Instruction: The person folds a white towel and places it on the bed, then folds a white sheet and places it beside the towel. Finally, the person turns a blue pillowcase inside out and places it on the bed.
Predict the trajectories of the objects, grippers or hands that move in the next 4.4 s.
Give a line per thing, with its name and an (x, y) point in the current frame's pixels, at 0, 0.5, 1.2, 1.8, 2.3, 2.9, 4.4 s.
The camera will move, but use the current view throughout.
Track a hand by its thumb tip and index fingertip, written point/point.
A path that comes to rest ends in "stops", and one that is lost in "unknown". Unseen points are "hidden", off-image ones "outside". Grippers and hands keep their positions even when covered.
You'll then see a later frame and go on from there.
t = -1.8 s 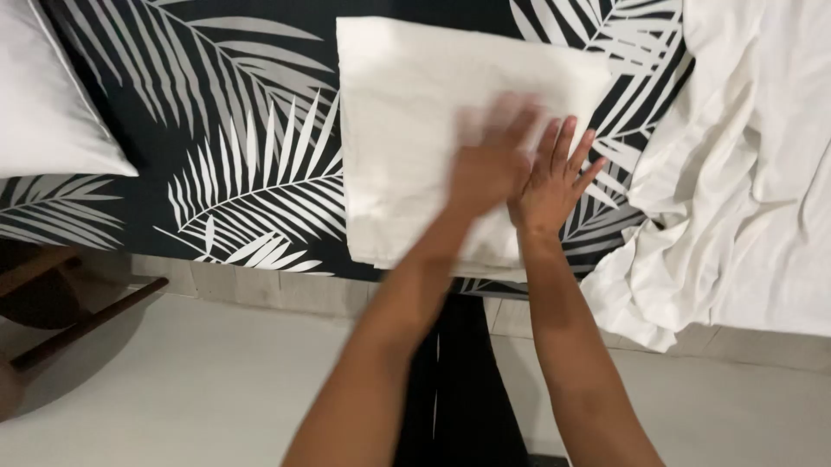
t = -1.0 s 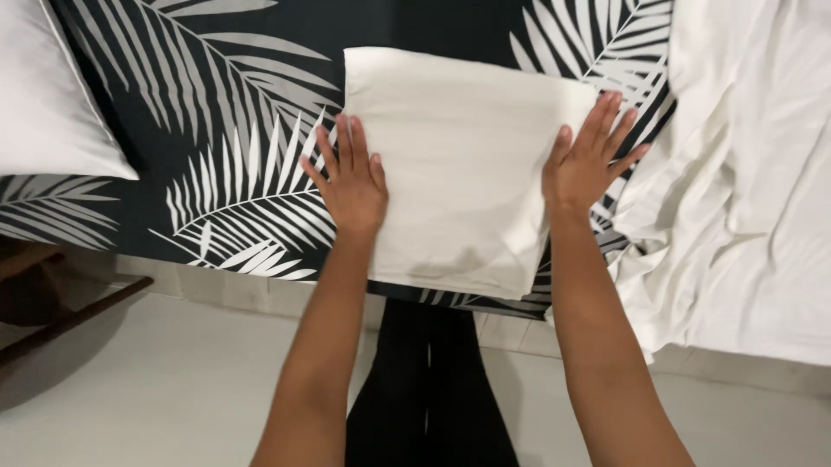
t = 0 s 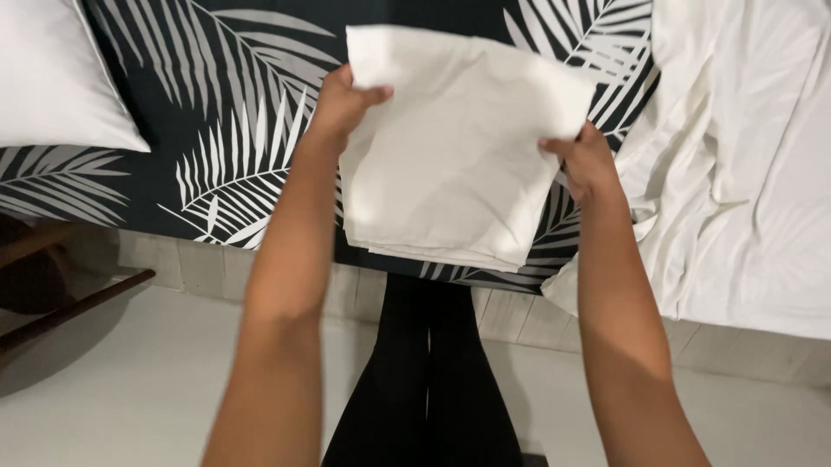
folded white towel: (457, 149) (443, 210) (437, 216) (432, 253) (556, 226) (771, 275) outside
left hand: (390, 87)/(380, 67) (341, 223)/(350, 220) (399, 215)/(395, 180) (378, 239)/(340, 244) (514, 233)/(510, 216) (748, 314)/(728, 254) outside
right hand: (540, 144)/(549, 122) (541, 233)/(531, 227) (465, 213)/(480, 183) (460, 260)/(445, 228) (574, 289)/(566, 253) (792, 328)/outside (739, 69)/(824, 68)

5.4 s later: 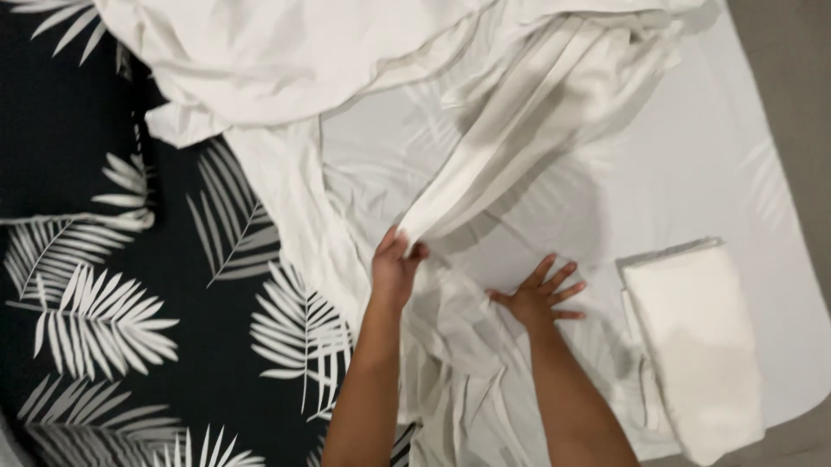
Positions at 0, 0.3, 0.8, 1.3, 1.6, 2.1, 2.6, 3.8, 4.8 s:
large white towel: (552, 110) (459, 207) (300, 304) (299, 333) (328, 356) outside outside outside outside
left hand: (404, 237)/(412, 222) (279, 387)/(282, 374) outside (277, 378)/(251, 357) (333, 396)/(325, 363) outside outside outside outside
right hand: (487, 293)/(557, 256) (497, 292)/(572, 247) (373, 312)/(391, 295) outside outside outside/(392, 443) outside outside outside

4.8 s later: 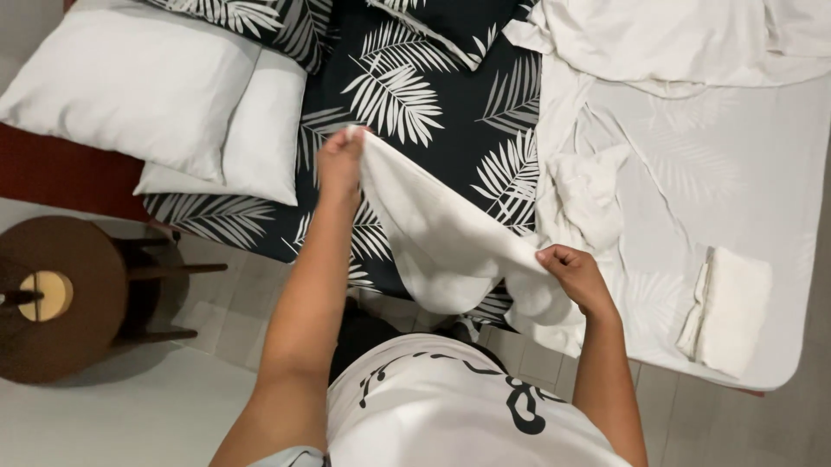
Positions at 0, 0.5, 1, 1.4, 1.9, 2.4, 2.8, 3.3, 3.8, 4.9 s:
large white towel: (461, 246) (447, 236) (430, 235) (427, 203) (435, 220) (411, 199) (413, 211) (432, 247) (420, 199) (424, 225)
left hand: (360, 132)/(366, 129) (412, 197)/(418, 181) (414, 192)/(408, 190) (339, 111)/(336, 112) (418, 206)/(426, 180) (359, 127)/(358, 133) (292, 95)/(292, 115) (433, 204)/(432, 197) (347, 108)/(344, 106) (431, 189)/(442, 180)
right hand: (542, 252)/(539, 262) (424, 213)/(425, 223) (448, 225)/(452, 237) (469, 218)/(478, 224) (423, 197)/(428, 201) (464, 211)/(480, 219) (499, 214)/(507, 223) (441, 198)/(450, 208) (500, 213)/(502, 216) (453, 196)/(458, 154)

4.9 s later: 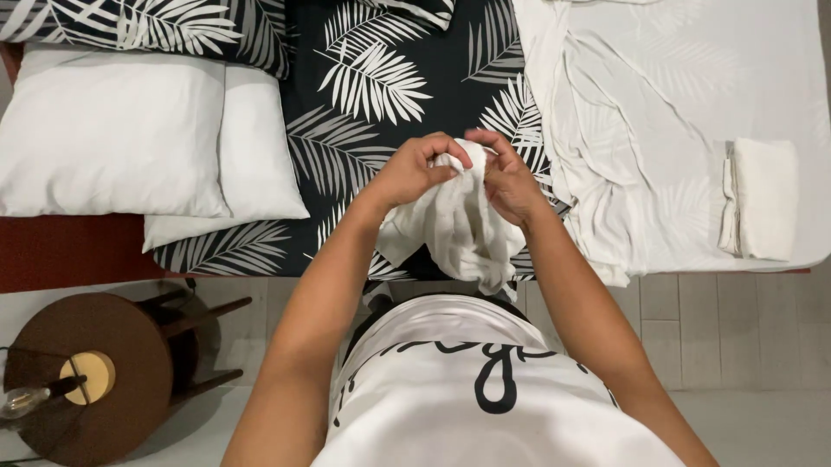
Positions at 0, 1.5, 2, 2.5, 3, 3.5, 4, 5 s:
large white towel: (457, 218) (457, 223) (452, 211) (444, 209) (437, 194) (461, 194) (458, 226) (448, 203)
left hand: (454, 179)/(464, 167) (461, 167)/(462, 160) (451, 145)/(451, 142) (444, 140)/(441, 136) (406, 113)/(402, 109) (401, 131)/(397, 125) (494, 199)/(486, 168) (459, 148)/(446, 145)
right hand: (477, 179)/(471, 135) (468, 172)/(472, 159) (487, 215)/(470, 198) (442, 222)/(453, 216) (464, 230)/(475, 226) (544, 192)/(541, 197) (492, 183)/(494, 175) (456, 237)/(465, 223)

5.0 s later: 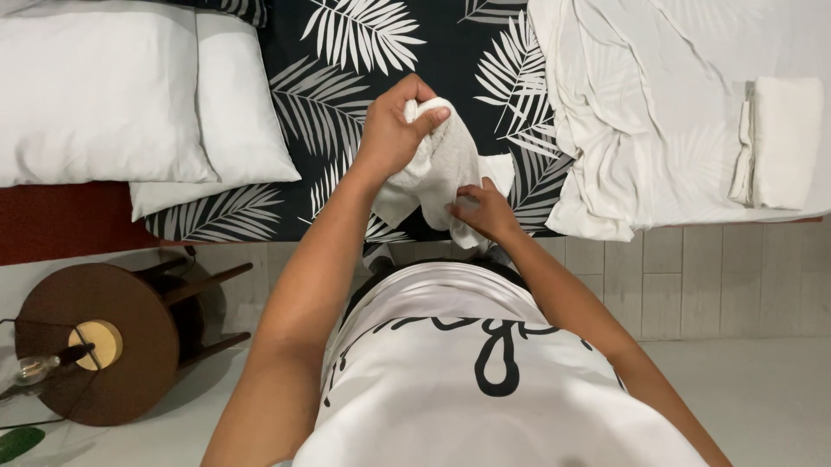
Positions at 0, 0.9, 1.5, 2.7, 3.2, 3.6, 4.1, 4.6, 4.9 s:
large white towel: (439, 175) (436, 167) (456, 195) (460, 161) (443, 166) (446, 171) (461, 164) (464, 174) (455, 136)
left hand: (448, 114)/(433, 112) (360, 112)/(345, 102) (458, 185)/(458, 169) (410, 133)/(403, 127) (393, 121)/(389, 115) (387, 141)/(384, 131) (329, 133)/(313, 121) (319, 164)/(317, 150) (331, 76)/(339, 79)
right hand: (450, 210)/(459, 194) (544, 176)/(540, 168) (472, 180)/(472, 170) (559, 143)/(579, 142) (507, 201)/(529, 200) (527, 163)/(541, 152) (675, 139)/(681, 135) (645, 160)/(637, 159) (666, 63)/(650, 58)

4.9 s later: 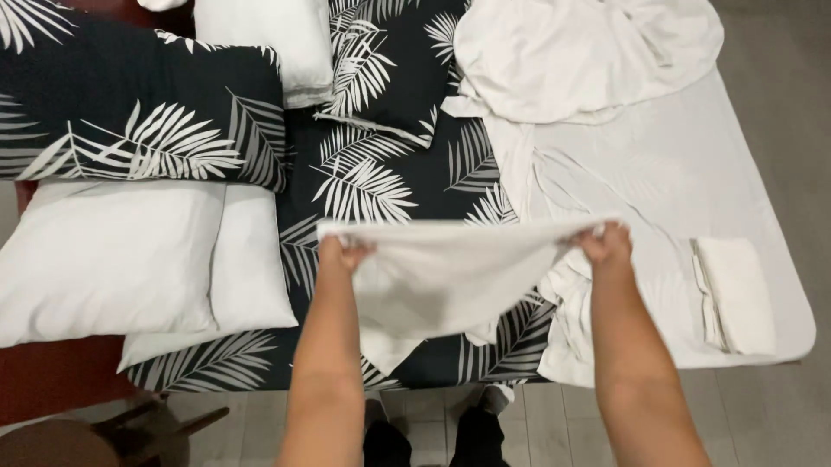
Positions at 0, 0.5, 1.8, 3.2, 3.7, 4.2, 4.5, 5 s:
large white towel: (448, 272) (481, 56) (419, 246) (417, 262) (416, 273) (418, 263) (418, 262) (431, 256)
left hand: (338, 223)/(345, 224) (260, 83)/(250, 61) (287, 357)/(289, 344) (435, 246)/(405, 215) (431, 242)/(403, 213) (330, 199)/(326, 194) (353, 181)/(355, 193) (382, 204)/(366, 186)

